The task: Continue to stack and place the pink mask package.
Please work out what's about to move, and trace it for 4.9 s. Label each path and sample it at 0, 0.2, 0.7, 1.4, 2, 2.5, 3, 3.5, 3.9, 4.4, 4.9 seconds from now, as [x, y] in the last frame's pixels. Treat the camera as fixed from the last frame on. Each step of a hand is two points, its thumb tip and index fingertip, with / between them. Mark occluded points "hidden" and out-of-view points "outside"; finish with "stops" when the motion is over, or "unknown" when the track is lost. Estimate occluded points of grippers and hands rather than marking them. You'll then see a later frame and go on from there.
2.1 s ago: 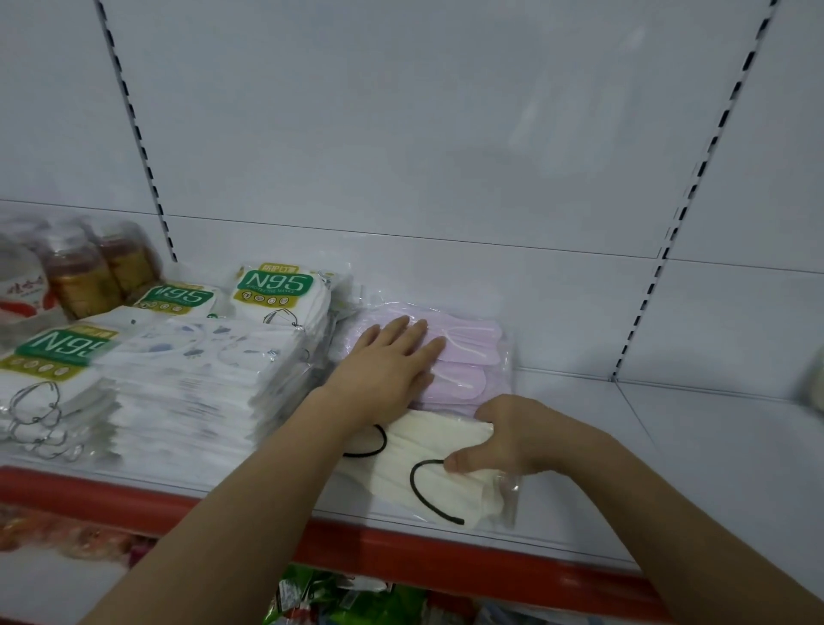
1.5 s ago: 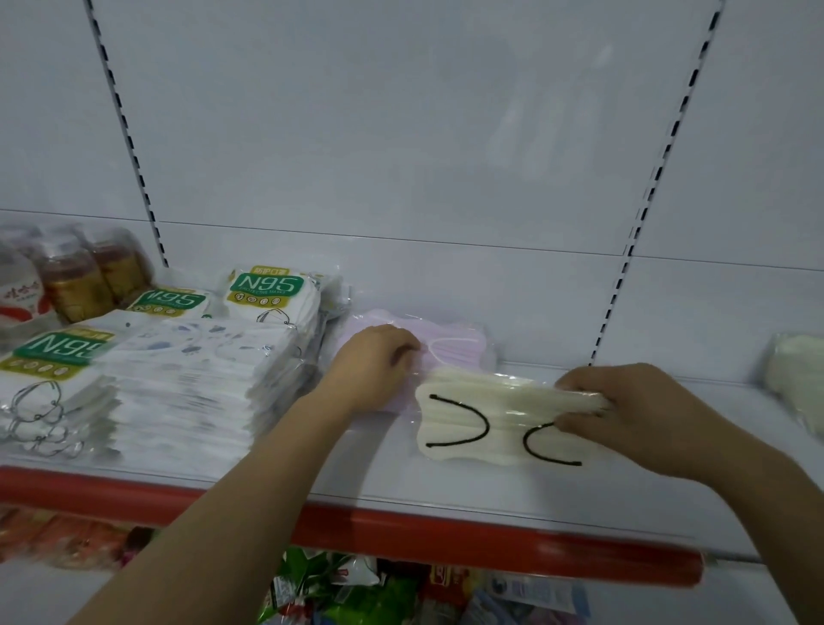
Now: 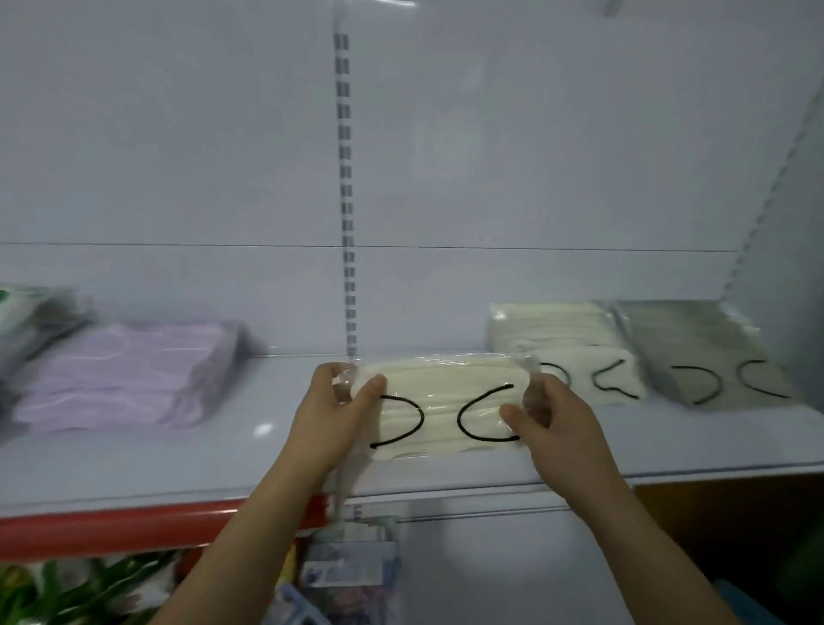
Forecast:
cream mask pack with black loops: [442, 406] [518, 404] [580, 381] [553, 388] [548, 382] [552, 390] [559, 390] [566, 388] stops
bundle of pink mask packs: [113, 393] [113, 393] [113, 393] [113, 393] [113, 393] [113, 393] [113, 393] [113, 393] [113, 393] [147, 391] [139, 392]
left hand: [378, 372]/[358, 369] [463, 383]/[444, 393] [543, 363]/[526, 325] [577, 407]/[544, 380] [550, 394]/[542, 379] [561, 401]/[544, 388] [563, 382]/[545, 368] [428, 379]/[424, 364] [178, 412]/[185, 392] [144, 408]/[138, 359] [135, 403]/[137, 391]
right hand: [504, 407]/[525, 415] [588, 408]/[615, 417] [652, 379]/[671, 339] [611, 410]/[619, 393] [607, 405]/[613, 392] [613, 406]/[616, 392] [608, 400]/[607, 382] [460, 407]/[457, 379] [223, 412]/[249, 372] [183, 361]/[238, 354] [179, 368]/[215, 362]

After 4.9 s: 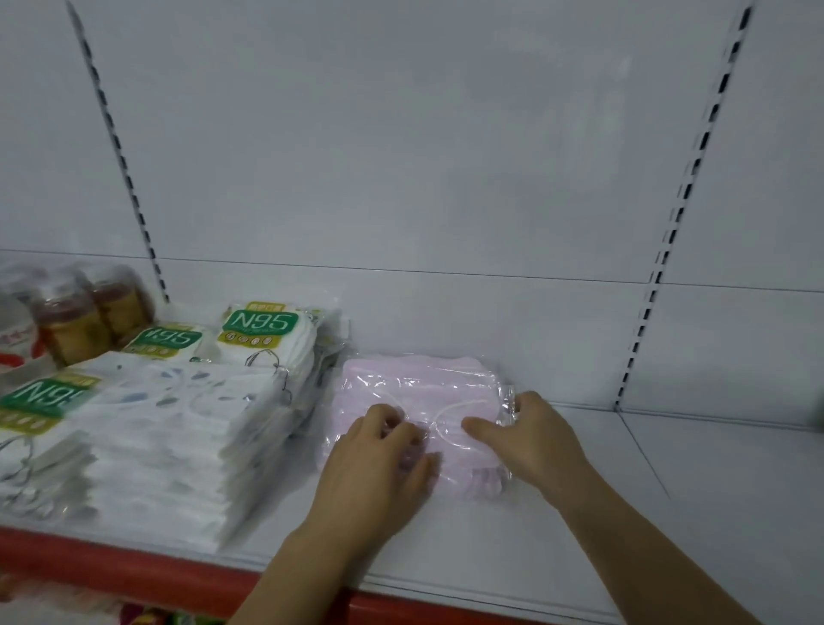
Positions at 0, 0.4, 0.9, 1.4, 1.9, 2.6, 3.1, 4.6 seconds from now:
bundle of pink mask packs: [415, 436] [410, 436] [485, 453] [514, 479] [516, 475] [517, 496] [523, 491] [733, 413]
left hand: [436, 458]/[426, 440] [404, 443]/[411, 425] [388, 371]/[386, 361] [422, 388]/[423, 422] [411, 377]/[412, 397] [420, 392]/[419, 414] [488, 496]/[441, 406] [699, 426]/[654, 398]
right hand: [469, 419]/[497, 413] [443, 429]/[466, 418] [543, 491]/[558, 450] [556, 505]/[580, 440] [555, 497]/[585, 440] [564, 525]/[605, 425] [577, 525]/[611, 441] [764, 458]/[745, 384]

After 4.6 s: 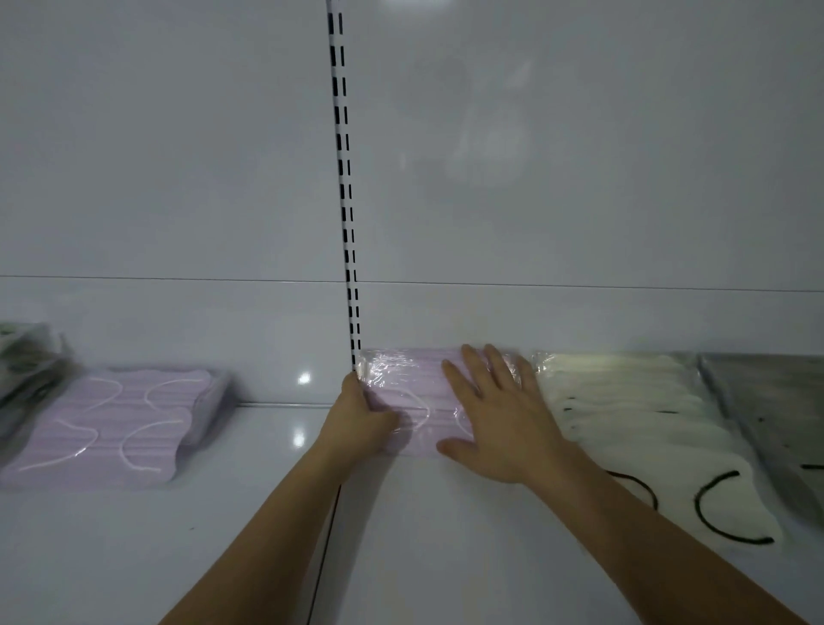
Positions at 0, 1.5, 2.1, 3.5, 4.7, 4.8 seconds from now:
bundle of pink mask packs: [118, 425] [124, 422] [128, 413] [104, 447] [90, 504] [89, 497]
left hand: [403, 417]/[377, 393] [130, 442]/[132, 416] [114, 403]/[125, 388] [67, 417]/[67, 387] [69, 488]/[68, 425] [75, 465]/[61, 428]
right hand: [445, 443]/[456, 372] [184, 429]/[260, 375] [165, 397]/[189, 408] [161, 443]/[208, 379] [162, 489]/[206, 426] [160, 482]/[199, 422]

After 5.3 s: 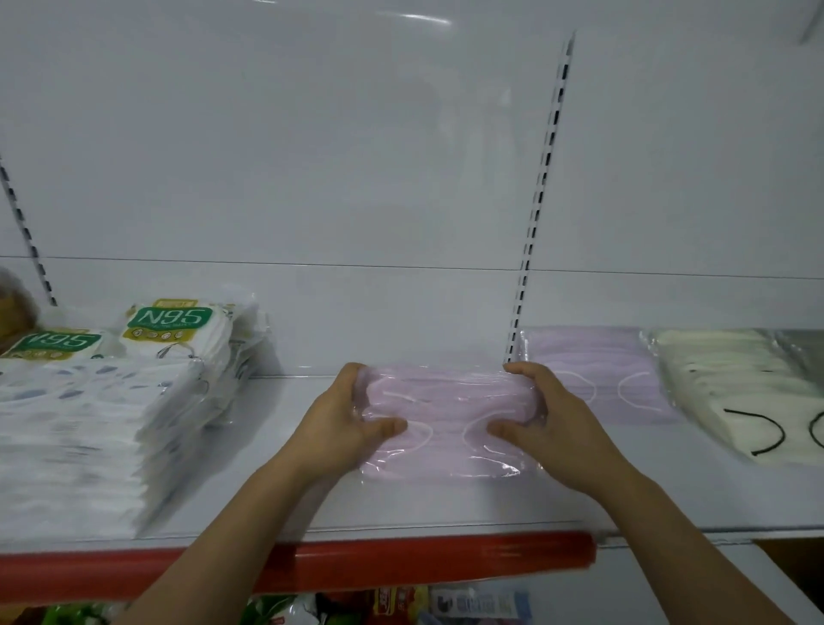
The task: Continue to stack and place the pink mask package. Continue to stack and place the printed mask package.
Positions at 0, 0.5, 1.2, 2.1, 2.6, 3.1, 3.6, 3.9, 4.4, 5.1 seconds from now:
bundle of pink mask packs: [445, 423] [619, 390] [629, 406] [637, 413] [626, 422] stops
bundle of white printed mask packs: [84, 412] [84, 412] [84, 412] [84, 412] [84, 412] [84, 412] [84, 412] [121, 399] [135, 396] [282, 370]
left hand: [403, 419]/[381, 382] [567, 378]/[536, 347] [606, 388]/[561, 359] [637, 423]/[595, 377] [600, 376]/[579, 349] [426, 395]/[435, 383] [1, 402]/outside [49, 384]/[18, 383] [83, 391]/[53, 383] [138, 354]/[139, 345]
right hand: [488, 426]/[501, 370] [657, 393]/[667, 341] [627, 424]/[616, 372] [643, 418]/[619, 382] [645, 388]/[621, 361] [461, 426]/[440, 381] [154, 405]/[201, 418] [146, 383]/[166, 418] [129, 395]/[144, 388] [289, 391]/[292, 362]

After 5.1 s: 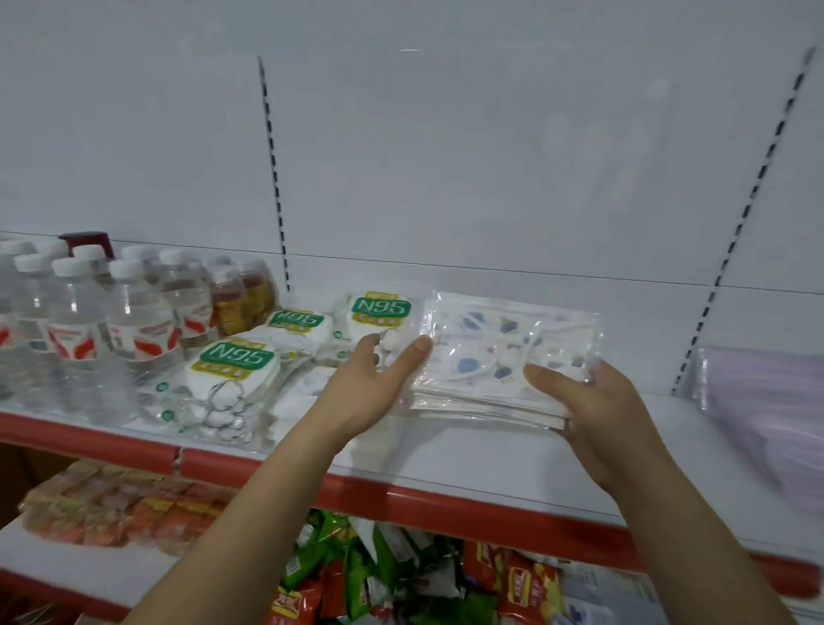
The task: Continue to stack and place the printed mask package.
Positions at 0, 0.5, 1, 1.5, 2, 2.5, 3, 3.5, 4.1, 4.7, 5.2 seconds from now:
bundle of white printed mask packs: [502, 358] [613, 440] [608, 423] [613, 379] [603, 380] [609, 376] [624, 360] stops
bundle of white printed mask packs: [322, 419] [322, 419] [322, 419] [322, 419] [322, 419] [322, 419] [322, 419] [364, 416] [391, 388] [506, 427] [562, 426]
left hand: [424, 332]/[386, 327] [587, 455]/[566, 396] [586, 425]/[572, 383] [586, 383]/[567, 359] [587, 393]/[580, 382] [571, 369]/[540, 344] [461, 347]/[467, 351] [350, 390]/[346, 380] [360, 381]/[336, 347] [471, 443]/[465, 373] [520, 432]/[515, 370]
right hand: [527, 375]/[524, 352] [654, 472]/[687, 388] [649, 449]/[658, 400] [654, 389]/[678, 336] [619, 404]/[628, 354] [635, 384]/[644, 341] [487, 381]/[483, 358] [378, 395]/[392, 435] [392, 393]/[417, 373] [521, 447]/[580, 365] [586, 448]/[619, 374]

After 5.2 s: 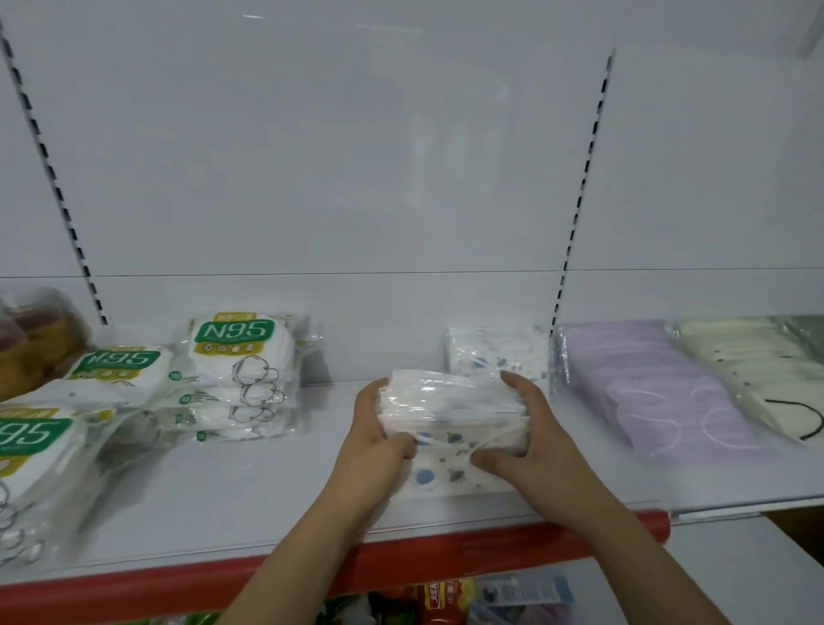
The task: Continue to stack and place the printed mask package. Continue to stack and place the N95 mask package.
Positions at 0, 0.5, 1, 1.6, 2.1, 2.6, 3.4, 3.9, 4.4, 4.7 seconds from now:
bundle of white printed mask packs: [451, 432] [497, 395] [494, 403] [502, 412] [502, 412] [534, 411] stops
stack of N95 mask packs: [238, 369] [238, 369] [238, 369] [238, 369] [238, 369] [238, 369] [253, 365] [322, 369] [360, 361] [369, 360]
left hand: [409, 450]/[397, 383] [491, 402]/[476, 368] [498, 409]/[477, 365] [514, 409]/[479, 369] [458, 407]/[429, 365] [242, 387]/[206, 370] [207, 377]/[216, 386] [258, 358]/[237, 368] [331, 350]/[339, 375] [346, 346]/[348, 370]
right hand: [475, 454]/[496, 371] [546, 403]/[543, 343] [515, 416]/[522, 364] [524, 425]/[514, 361] [510, 391]/[504, 361] [331, 369]/[351, 340] [267, 361]/[278, 370] [353, 369]/[351, 375] [363, 370]/[399, 308] [368, 387]/[401, 312]

